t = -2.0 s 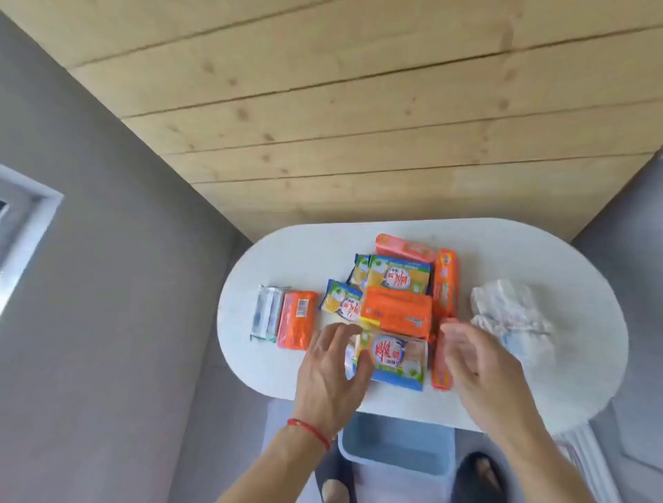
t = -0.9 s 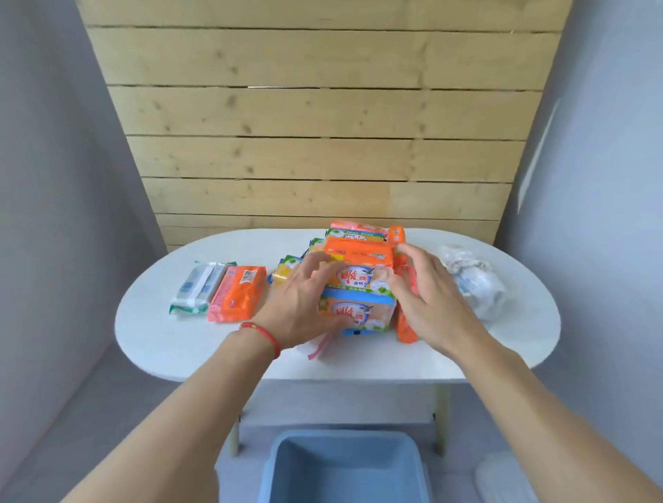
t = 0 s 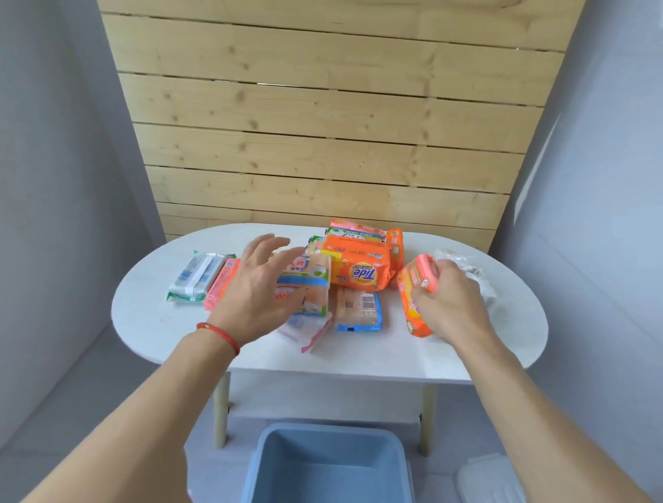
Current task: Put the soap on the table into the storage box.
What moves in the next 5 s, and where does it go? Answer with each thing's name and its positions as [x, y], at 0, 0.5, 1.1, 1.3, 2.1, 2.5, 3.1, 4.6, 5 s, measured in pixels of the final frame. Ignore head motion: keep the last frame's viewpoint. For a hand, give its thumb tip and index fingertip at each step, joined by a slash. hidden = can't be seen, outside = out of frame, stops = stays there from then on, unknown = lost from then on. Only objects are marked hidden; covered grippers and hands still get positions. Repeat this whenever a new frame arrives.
large tan soap pack with blue and green trim: [304, 285] [282, 292] stops
orange and pink soap bar: [417, 296] [353, 284] [250, 247] [219, 252] [220, 271] stops
orange Tide soap pack: [357, 262] [357, 262] [410, 313] stops
yellow soap bar with blue wrapper ends: [355, 234] [355, 234] [355, 234] [342, 242] [321, 216] [348, 347] [289, 489] outside outside
yellow soap bar with blue wrapper ends: [315, 248] [315, 248] [315, 248] [315, 248] [356, 245] [416, 369] outside outside outside
left hand: [301, 289]/[301, 251] [346, 285]/[341, 265] [232, 243]/[242, 246] [195, 257]/[214, 263] [249, 234]/[262, 209] [349, 361]/[304, 275] [298, 474]/[285, 445] outside/[225, 491] outside/[224, 490]
right hand: [419, 288]/[429, 269] [385, 256]/[374, 259] [396, 311]/[423, 297] [350, 254]/[352, 231] [311, 231]/[322, 203] [323, 346]/[306, 295] [337, 460]/[359, 465] outside outside

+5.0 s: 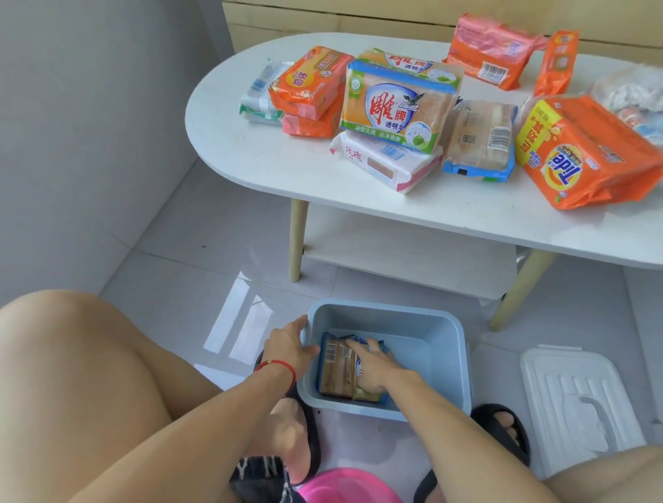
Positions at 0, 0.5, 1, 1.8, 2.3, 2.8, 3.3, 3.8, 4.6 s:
large tan soap pack with blue and green trim: [399, 107] [399, 107] [399, 107] [399, 107] [399, 107] [399, 107] [399, 107] [399, 107] [416, 109]
orange and pink soap bar: [557, 63] [557, 63] [553, 54] [547, 185] [374, 341] [333, 326] [352, 334] stops
left hand: [315, 342]/[304, 313] [369, 283]/[381, 278] [460, 90]/[475, 77] [376, 245]/[405, 253] [313, 328]/[311, 304] [317, 324]/[313, 296] [319, 325]/[313, 297] [335, 283]/[347, 285] [421, 134]/[420, 61]
right hand: [368, 378]/[345, 339] [385, 279]/[377, 288] [555, 56]/[543, 49] [577, 183]/[534, 168] [405, 349]/[393, 336] [364, 354]/[348, 322] [370, 370]/[350, 329] [361, 293]/[346, 298] [451, 135]/[452, 100]

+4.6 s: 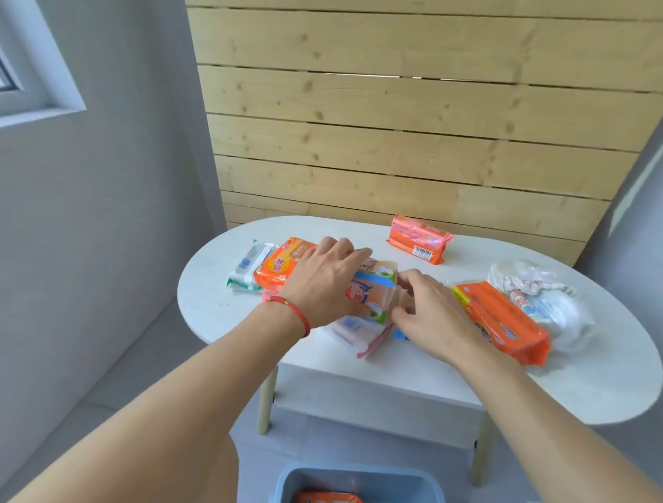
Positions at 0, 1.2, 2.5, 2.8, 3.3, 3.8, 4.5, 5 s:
large tan soap pack with blue and green trim: [368, 292] outside outside outside stops
orange and pink soap bar: [284, 262] [284, 262] [284, 262] [284, 262] [284, 262] [305, 257] [303, 275] [301, 482]
white and pink soap bar: [360, 334] [360, 334] [360, 334] [360, 334] [360, 334] [360, 334] [337, 320] [358, 346]
left hand: [373, 311]/[368, 258] outside outside [301, 489]/[296, 462] [286, 309]/[292, 314] [311, 278]/[287, 253] [312, 303]/[294, 291] [326, 493]/outside
right hand: [397, 310]/[394, 282] outside/[387, 502] outside outside [363, 322]/[349, 322] [336, 290]/[337, 281] [332, 344]/[350, 305] [356, 365]/[373, 355]

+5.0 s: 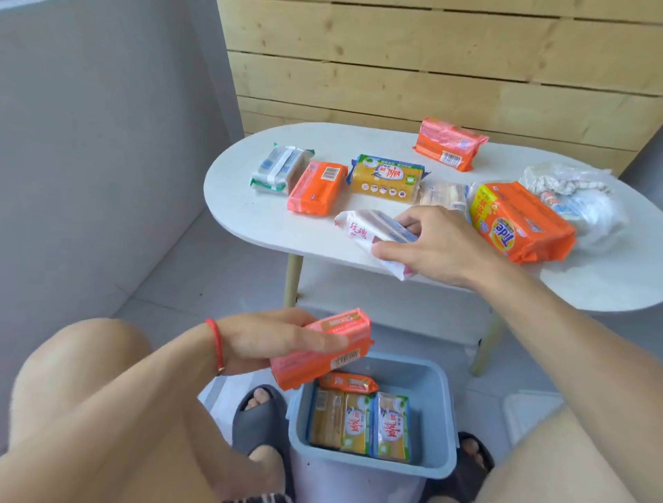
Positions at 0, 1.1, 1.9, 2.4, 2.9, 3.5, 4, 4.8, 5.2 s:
orange and pink soap bar: [323, 347] [323, 406] [319, 404] [321, 419] stops
white and pink soap bar: [378, 241] [356, 406] [354, 425] stops
orange and pink soap bar: [450, 143] [450, 143] [450, 143] [450, 143] [450, 143] [432, 144] [435, 148] [384, 388] [381, 386]
left hand: [346, 345]/[343, 358] [328, 417]/[320, 376] [319, 430]/[347, 402] [368, 363]/[368, 361] [363, 189]/[381, 172] [391, 198]/[404, 171] [397, 228]/[398, 237] [302, 391]/[343, 353] [312, 400]/[345, 356]
right hand: [377, 250]/[393, 246] [346, 414]/[366, 389] [376, 421]/[375, 400] [377, 333]/[364, 334] [462, 168]/[451, 156] [454, 156]/[454, 143] [450, 154]/[442, 144] [418, 415]/[401, 385] [412, 419]/[398, 383]

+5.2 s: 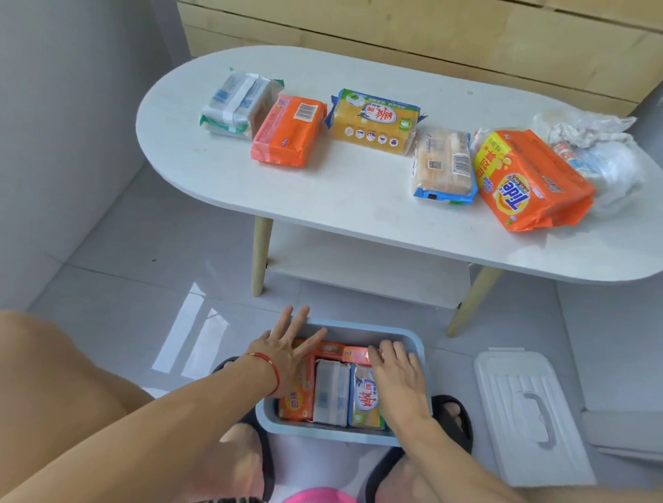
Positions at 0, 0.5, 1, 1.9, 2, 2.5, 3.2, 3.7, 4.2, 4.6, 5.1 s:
orange and pink soap bar: [360, 355] [373, 359] stops
orange and pink soap bar: [289, 130] [289, 130] [289, 130] [293, 151] [288, 164] [414, 276] [395, 409] [391, 414] [392, 394] [394, 416] [395, 404]
yellow soap bar with blue wrapper ends: [375, 121] [375, 121] [375, 121] [346, 137] [342, 147] [368, 161] stops
left hand: [288, 374]/[323, 326] [299, 376]/[327, 326] [303, 165]/[309, 165] [309, 162]/[283, 117] [309, 166]/[276, 128] [448, 316]/[404, 205] [310, 393]/[310, 380] [307, 389]/[307, 377] [314, 391]/[317, 378] [329, 365]/[330, 354] [356, 173]/[386, 129]
right hand: [392, 385]/[378, 350] [358, 392]/[357, 351] [368, 273]/[349, 262] [342, 164]/[360, 124] [340, 173]/[356, 129] [401, 259]/[403, 239] [398, 384]/[394, 364] [387, 396]/[396, 360] [393, 416]/[391, 375] [389, 405]/[386, 395] [439, 190]/[435, 169]

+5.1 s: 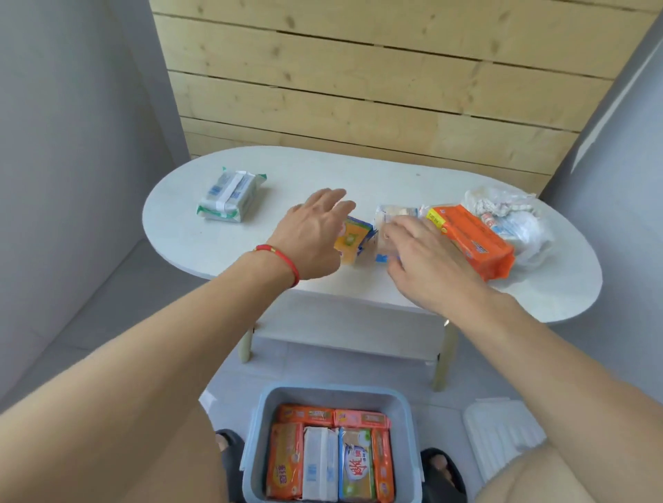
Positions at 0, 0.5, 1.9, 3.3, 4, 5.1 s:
orange Tide soap pack: [473, 241] [473, 241] [473, 241] [445, 237] [382, 412] [339, 450]
yellow soap bar with blue wrapper ends: [352, 239] [321, 271] [285, 460] [289, 477] stops
beige soap in clear and blue wrapper: [394, 223] [371, 259] [317, 447] [327, 465] [327, 462] [283, 455]
left hand: [325, 246]/[347, 211] [333, 286]/[323, 234] [287, 446]/[289, 413] [358, 280]/[371, 270] [302, 441]/[308, 435] [288, 412]/[293, 407]
right hand: [393, 256]/[389, 239] [359, 279]/[381, 248] [316, 475]/[335, 426] [436, 254]/[464, 222] [377, 436]/[388, 377] [320, 452]/[361, 423]

